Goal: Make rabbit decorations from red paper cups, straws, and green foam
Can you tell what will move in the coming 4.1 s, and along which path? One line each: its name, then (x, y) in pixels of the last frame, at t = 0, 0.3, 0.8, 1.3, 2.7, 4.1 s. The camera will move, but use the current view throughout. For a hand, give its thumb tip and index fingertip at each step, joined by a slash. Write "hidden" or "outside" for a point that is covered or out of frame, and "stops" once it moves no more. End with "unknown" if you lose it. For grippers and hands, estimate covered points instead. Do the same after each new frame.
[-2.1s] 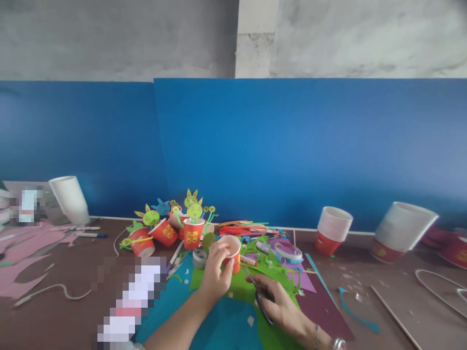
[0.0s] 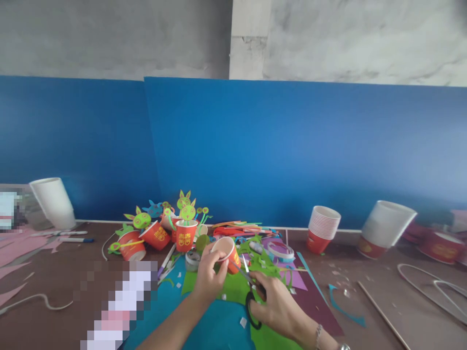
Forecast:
red paper cup: (228, 255) (229, 256) (229, 256) (229, 256) (231, 252) (240, 266)
black-handled scissors: (252, 289) (263, 286) (263, 286) (263, 287) (255, 275) (266, 263)
left hand: (224, 259)/(226, 262) (226, 261)/(230, 264) (227, 261)/(230, 265) (226, 261)/(230, 265) (230, 263)/(225, 241) (248, 282)/(235, 246)
right hand: (255, 302)/(249, 292) (255, 281)/(249, 291) (254, 282)/(252, 292) (254, 282)/(251, 293) (258, 285)/(254, 259) (253, 267)/(263, 267)

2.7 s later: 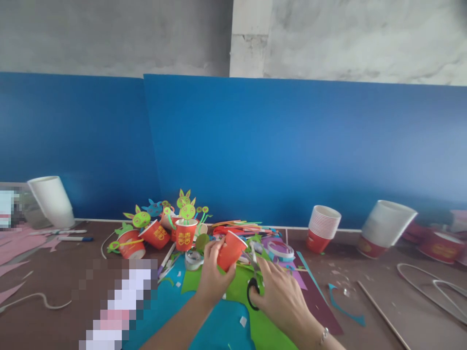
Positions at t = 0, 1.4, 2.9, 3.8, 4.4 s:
red paper cup: (231, 251) (240, 265) (224, 253) stops
black-handled scissors: (255, 274) (266, 262) (251, 291) stops
left hand: (230, 263)/(225, 240) (248, 281)/(235, 245) (226, 259)/(216, 242) (226, 259)/(221, 250) (225, 258)/(225, 256)
right hand: (258, 285)/(254, 259) (253, 266)/(264, 267) (246, 308)/(245, 302) stops

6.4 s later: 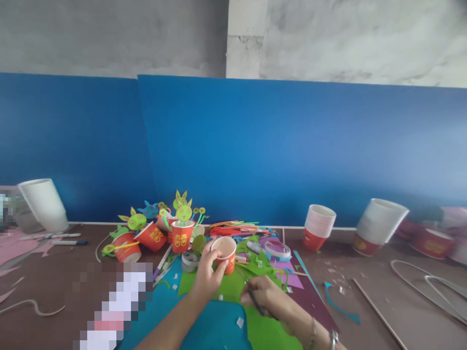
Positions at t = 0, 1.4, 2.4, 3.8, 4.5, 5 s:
black-handled scissors: (250, 289) (247, 291) (247, 295) (248, 289) (246, 307) (249, 308)
thin wooden stick: (288, 271) (288, 271) (288, 271) (288, 271) (288, 271) (291, 262)
left hand: (223, 260)/(223, 259) (223, 261)/(224, 261) (225, 262)/(226, 264) (226, 263)/(217, 241) (226, 258)/(212, 239) (233, 266)/(222, 246)
right hand: (244, 302)/(244, 305) (248, 310)/(247, 304) (251, 307)/(249, 300) (254, 305)/(248, 288) (260, 312)/(246, 290) (295, 272)/(285, 269)

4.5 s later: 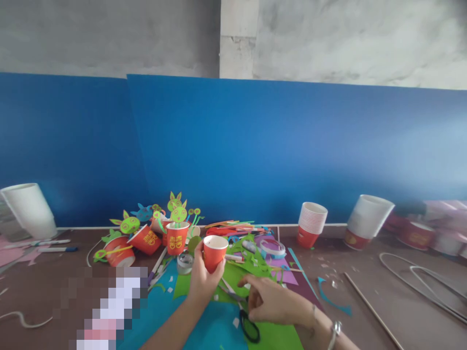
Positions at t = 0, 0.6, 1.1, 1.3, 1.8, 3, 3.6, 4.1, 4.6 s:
red paper cup: (215, 253) (221, 257) (220, 256) (220, 256) (221, 257) (230, 264) (236, 266) (253, 286) (256, 298)
thin wooden stick: (282, 267) (285, 258) (288, 249) (289, 244) (275, 252) (269, 296) (250, 278) (253, 308) (279, 251)
left hand: (222, 258)/(208, 240) (228, 265)/(218, 246) (228, 264)/(217, 244) (228, 264)/(218, 245) (228, 265)/(217, 244) (233, 276)/(226, 248) (244, 286)/(234, 253) (265, 325)/(252, 265) (262, 332)/(255, 276)
right hand: (256, 310)/(242, 289) (289, 269)/(280, 266) unknown

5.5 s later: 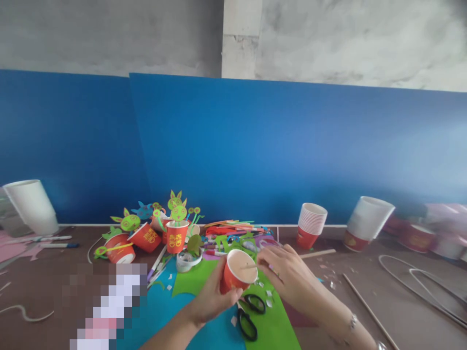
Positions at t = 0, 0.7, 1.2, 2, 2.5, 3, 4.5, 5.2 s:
red paper cup: (239, 272) (240, 281) (240, 283) (232, 270) (240, 282) (233, 263) (231, 268) (234, 273)
thin wooden stick: (290, 260) (282, 267) (279, 273) (257, 256) (211, 305) (235, 297) (270, 291) (271, 292)
left hand: (244, 291)/(241, 259) (251, 310)/(247, 266) (252, 316)/(251, 271) (241, 293)/(237, 257) (250, 308)/(246, 261) (239, 272)/(232, 258) (230, 271)/(221, 253) (233, 275)/(225, 256)
right hand: (260, 262)/(260, 269) (255, 277)/(252, 286) (253, 280)/(249, 291) (272, 250)/(263, 243) (253, 260)/(247, 263) (231, 300)/(221, 302) (241, 274)/(244, 279) (244, 276)/(246, 283)

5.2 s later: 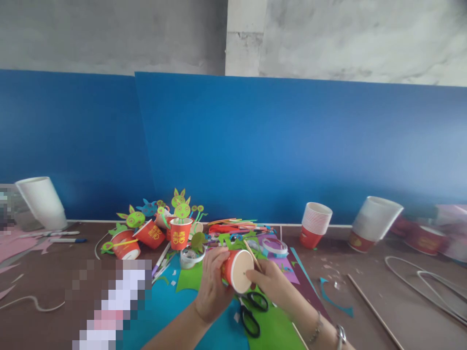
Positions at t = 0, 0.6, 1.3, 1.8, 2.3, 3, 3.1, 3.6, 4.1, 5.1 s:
red paper cup: (237, 270) (239, 272) (236, 264) (235, 262) (240, 268) (244, 273) (242, 272) (225, 254) (211, 247) (221, 252)
thin wooden stick: (274, 291) (273, 291) (285, 284) (289, 223) (270, 244) (254, 249) (252, 248) (227, 248) (250, 265) (245, 264)
left hand: (236, 272)/(229, 253) (236, 273)/(230, 256) (232, 268)/(229, 250) (229, 269)/(228, 249) (234, 273)/(236, 254) (241, 278)/(241, 257) (243, 279)/(240, 257) (233, 261)/(217, 242) (222, 250)/(213, 243) (231, 258)/(216, 242)
right hand: (247, 274)/(249, 281) (249, 275)/(253, 282) (261, 246)/(261, 236) (278, 235)/(265, 241) (251, 258)/(253, 270) (250, 263)/(252, 278) (249, 266)/(251, 281) (244, 269)/(244, 280) (273, 275)/(278, 291) (253, 264)/(254, 282)

